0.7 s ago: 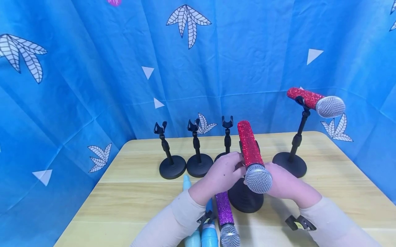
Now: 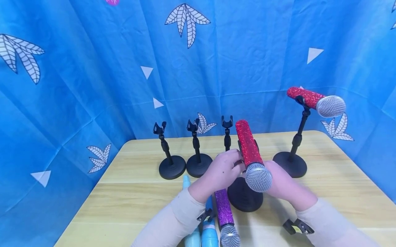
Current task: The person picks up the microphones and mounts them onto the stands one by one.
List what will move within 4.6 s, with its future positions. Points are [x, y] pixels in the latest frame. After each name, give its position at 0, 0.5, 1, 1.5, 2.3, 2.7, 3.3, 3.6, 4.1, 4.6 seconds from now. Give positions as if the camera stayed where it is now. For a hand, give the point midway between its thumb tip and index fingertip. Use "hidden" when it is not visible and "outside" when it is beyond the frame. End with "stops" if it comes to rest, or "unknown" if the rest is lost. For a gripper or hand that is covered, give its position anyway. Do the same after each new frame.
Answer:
red glitter microphone: [251, 153] [251, 147] [254, 135] stops
left hand: [245, 164] [244, 157] [245, 147] [246, 147] [245, 148] [245, 148] [245, 149] [245, 147] [240, 165] [236, 200]

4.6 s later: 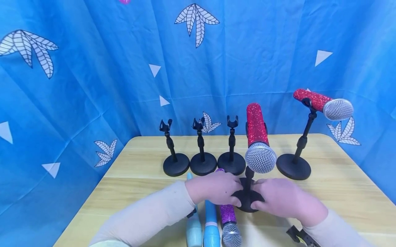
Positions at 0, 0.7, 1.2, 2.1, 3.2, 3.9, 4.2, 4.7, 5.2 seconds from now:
red glitter microphone: [258, 137] [272, 134] [282, 123] [279, 109] stops
black microphone stand: [249, 176] [258, 171] [266, 161] [267, 148] [266, 149] [257, 148] stops
purple glitter microphone: [228, 213] [228, 213] [228, 213] [228, 213] [228, 213] [226, 210] [228, 213] [236, 202] [245, 171]
left hand: [239, 199] [248, 205] [257, 191] [258, 173] [235, 168] [210, 159] [210, 157] [210, 155] [222, 140]
right hand: [251, 202] [258, 206] [262, 193] [262, 177] [258, 176] [223, 193] [224, 203] [233, 195] [238, 172]

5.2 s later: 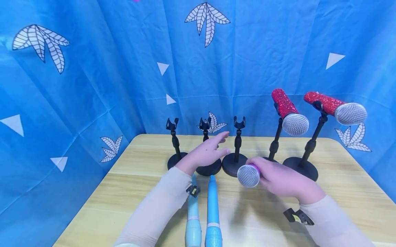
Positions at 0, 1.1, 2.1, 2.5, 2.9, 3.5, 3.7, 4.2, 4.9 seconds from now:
purple glitter microphone: [252, 173] [261, 152] [254, 131] [245, 126] [240, 129] [241, 130] [241, 138] [240, 148] [237, 154]
black microphone stand: [238, 143] [238, 153] [236, 169] [236, 169] [236, 169] [236, 170] [236, 170] [235, 174] [235, 185]
left hand: [228, 140] [240, 147] [239, 164] [239, 164] [239, 164] [239, 163] [239, 163] [236, 163] [234, 160]
right hand: [245, 173] [254, 151] [244, 133] [233, 129] [226, 140] [228, 143] [227, 145] [226, 148] [225, 149]

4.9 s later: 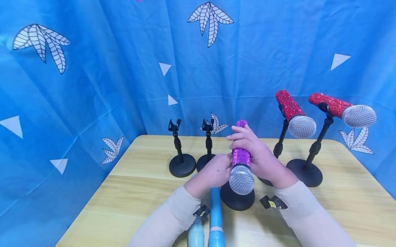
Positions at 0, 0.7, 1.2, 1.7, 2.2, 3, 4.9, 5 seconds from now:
purple glitter microphone: [241, 156] [243, 154] [242, 154] [242, 154] [241, 154] [242, 154] [243, 145] [244, 142]
black microphone stand: [239, 187] [239, 188] [239, 189] [238, 188] [237, 188] [237, 187] [239, 181] [239, 178]
left hand: [237, 162] [239, 160] [240, 161] [238, 163] [238, 163] [239, 163] [238, 152] [238, 150]
right hand: [230, 151] [241, 150] [243, 167] [244, 198] stops

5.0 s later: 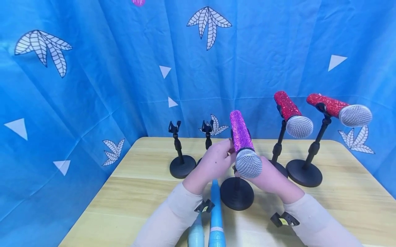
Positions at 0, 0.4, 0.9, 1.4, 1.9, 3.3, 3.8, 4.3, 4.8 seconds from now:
purple glitter microphone: [243, 142] [245, 136] [244, 136] [245, 136] [245, 136] [243, 136] [243, 136] [243, 136] [244, 130]
black microphone stand: [238, 178] [238, 174] [238, 173] [239, 173] [239, 174] [238, 173] [238, 173] [238, 174] [238, 165]
left hand: [237, 151] [237, 145] [237, 145] [237, 146] [237, 147] [236, 148] [230, 176] [230, 205] [231, 200]

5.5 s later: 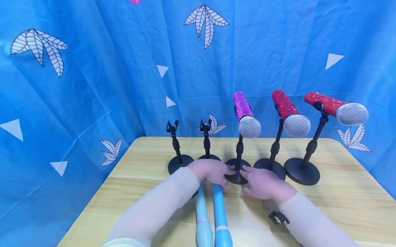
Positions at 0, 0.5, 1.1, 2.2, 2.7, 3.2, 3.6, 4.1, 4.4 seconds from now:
bright blue microphone: [220, 218] [220, 218] [220, 218] [228, 213] [226, 188] [223, 165] [224, 161] [222, 147] [208, 130]
black microphone stand: [207, 145] [207, 145] [207, 145] [207, 145] [206, 145] [206, 148] [206, 153] [204, 165] [205, 169]
pale teal microphone: [202, 217] [204, 217] [207, 214] [207, 214] [207, 214] [207, 214] [194, 216] [180, 218] [175, 219]
left hand: [232, 181] [231, 180] [209, 165] [197, 141] [206, 139] [207, 142] [207, 149] [208, 161] [208, 166]
right hand: [239, 182] [239, 182] [235, 187] [229, 203] [224, 190] [230, 175] [230, 168] [225, 153] [211, 137]

